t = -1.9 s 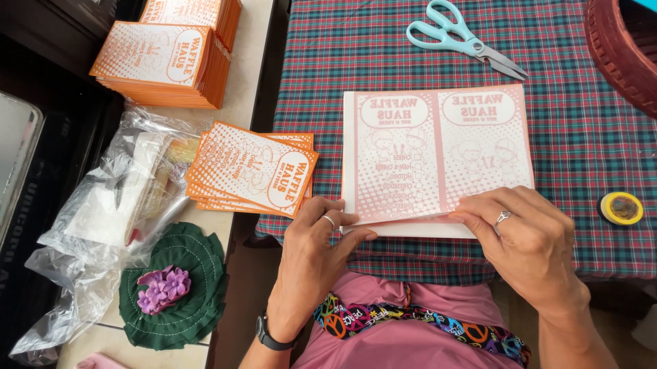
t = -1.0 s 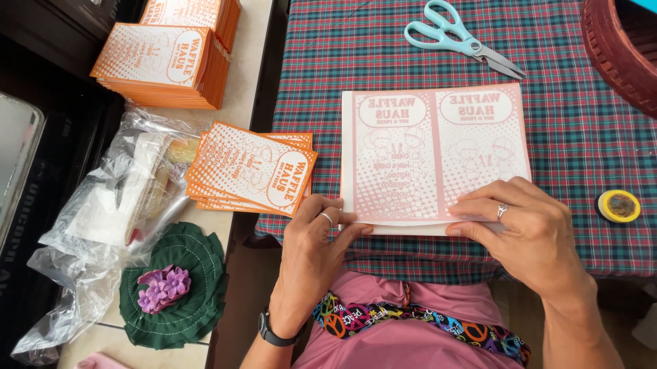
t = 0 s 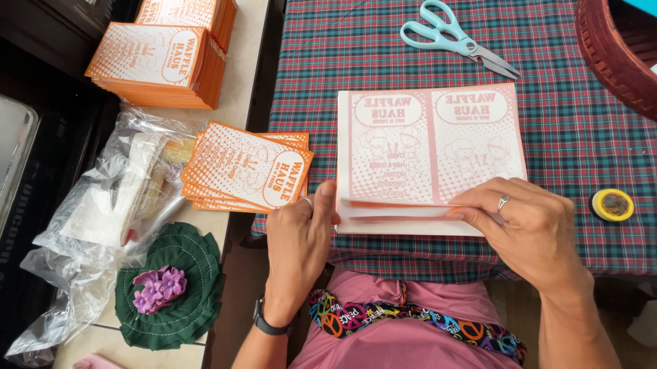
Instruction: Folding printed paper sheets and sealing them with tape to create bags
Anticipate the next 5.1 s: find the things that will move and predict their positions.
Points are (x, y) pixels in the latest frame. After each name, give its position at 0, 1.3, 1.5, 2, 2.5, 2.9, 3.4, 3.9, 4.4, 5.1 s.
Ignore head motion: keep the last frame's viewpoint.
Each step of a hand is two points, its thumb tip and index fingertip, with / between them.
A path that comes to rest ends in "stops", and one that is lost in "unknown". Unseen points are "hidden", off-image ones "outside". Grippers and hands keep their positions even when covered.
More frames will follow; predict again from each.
Waffle Haus printed paper sheet: (432, 149) (486, 137) (484, 141) (474, 142) (469, 142) (475, 141) (455, 136) (445, 133) (438, 146) (437, 154)
left hand: (331, 186)/(326, 237) (361, 177)/(359, 169) (381, 175)/(375, 167) (391, 167)/(380, 170) (400, 168)/(389, 167) (396, 162)/(383, 177) (388, 165)/(330, 185) (417, 225)/(427, 211) (409, 210)/(417, 205) (415, 214)/(417, 216)
right hand: (447, 208)/(453, 209) (526, 172)/(560, 163) (509, 170)/(535, 162) (512, 175)/(551, 153) (502, 176)/(544, 146) (507, 172)/(550, 142) (524, 182)/(541, 170) (518, 182)/(528, 170) (548, 168)/(559, 155) (437, 211)/(439, 213)

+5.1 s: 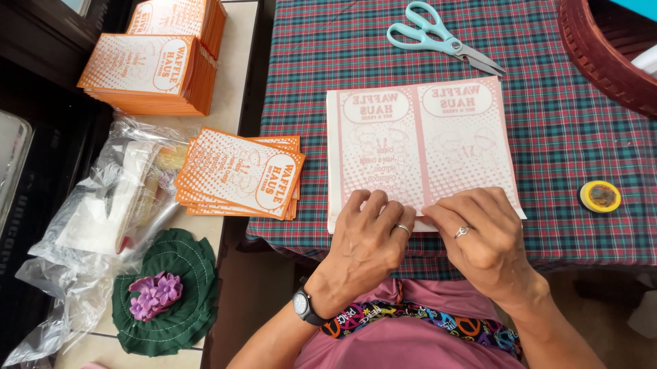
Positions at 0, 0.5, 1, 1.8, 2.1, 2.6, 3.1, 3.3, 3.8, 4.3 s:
left hand: (403, 211)/(405, 213) (348, 220)/(348, 206) (339, 221)/(339, 212) (339, 221)/(339, 214) (344, 228)/(338, 216) (340, 227)/(338, 220) (339, 228)/(337, 220) (339, 228)/(338, 221) (336, 229)/(339, 214) (337, 228)/(338, 214)

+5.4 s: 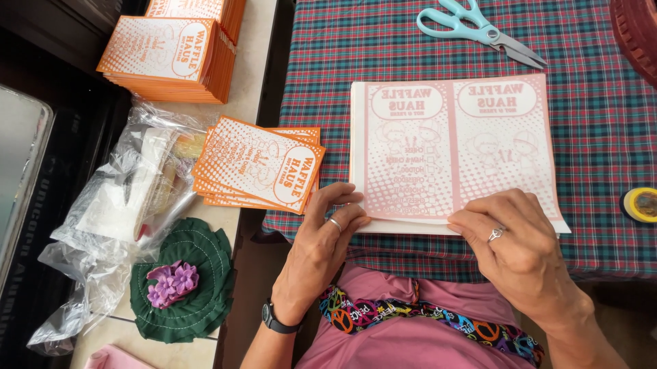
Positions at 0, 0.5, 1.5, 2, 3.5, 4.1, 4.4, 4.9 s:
left hand: (362, 219)/(361, 213) (362, 207)/(361, 212) (366, 206)/(359, 215) (354, 207)/(373, 203) (395, 244)/(444, 215) (398, 236)/(465, 212) stops
right hand: (452, 221)/(454, 219) (452, 214)/(457, 212) (454, 217)/(455, 210) (454, 217)/(457, 209) (472, 219)/(476, 211) (492, 219)/(500, 214) (487, 221)/(495, 215) (506, 218)/(515, 213)

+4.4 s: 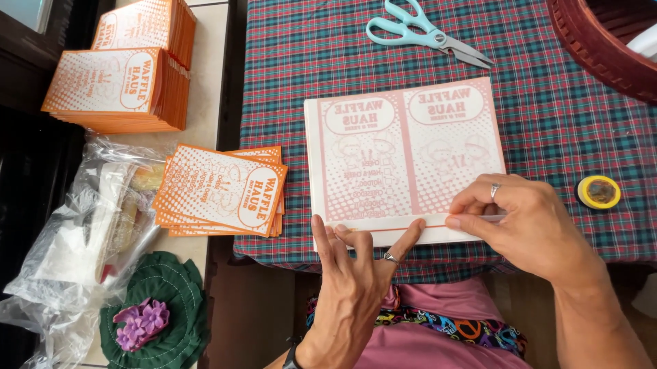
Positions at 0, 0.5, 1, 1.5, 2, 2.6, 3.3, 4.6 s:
right hand: (448, 221)/(454, 215) (464, 217)/(472, 211) (473, 220)/(480, 213) (473, 220)/(479, 212) (477, 215)/(489, 210) (485, 217)/(490, 209) (485, 217)/(496, 206) (505, 208)/(509, 203)

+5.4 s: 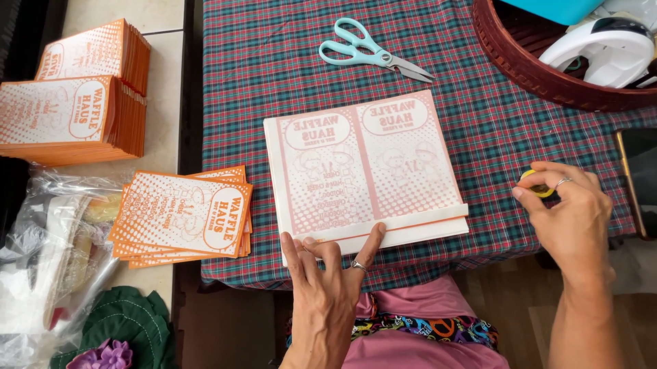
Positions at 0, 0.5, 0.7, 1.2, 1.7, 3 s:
small yellow tape roll: (538, 183) (402, 233) (448, 217) (463, 211) (430, 222) (376, 234)
left hand: (319, 261)/(383, 224) (331, 262)/(382, 225) (329, 263)/(382, 225) (333, 262)/(381, 224) (336, 261)/(380, 223) (325, 273)/(345, 236)
right hand: (516, 190)/(523, 185) (393, 254)/(392, 232) (434, 232)/(436, 215) (450, 221)/(456, 210) (419, 237)/(423, 222) (368, 253)/(368, 219)

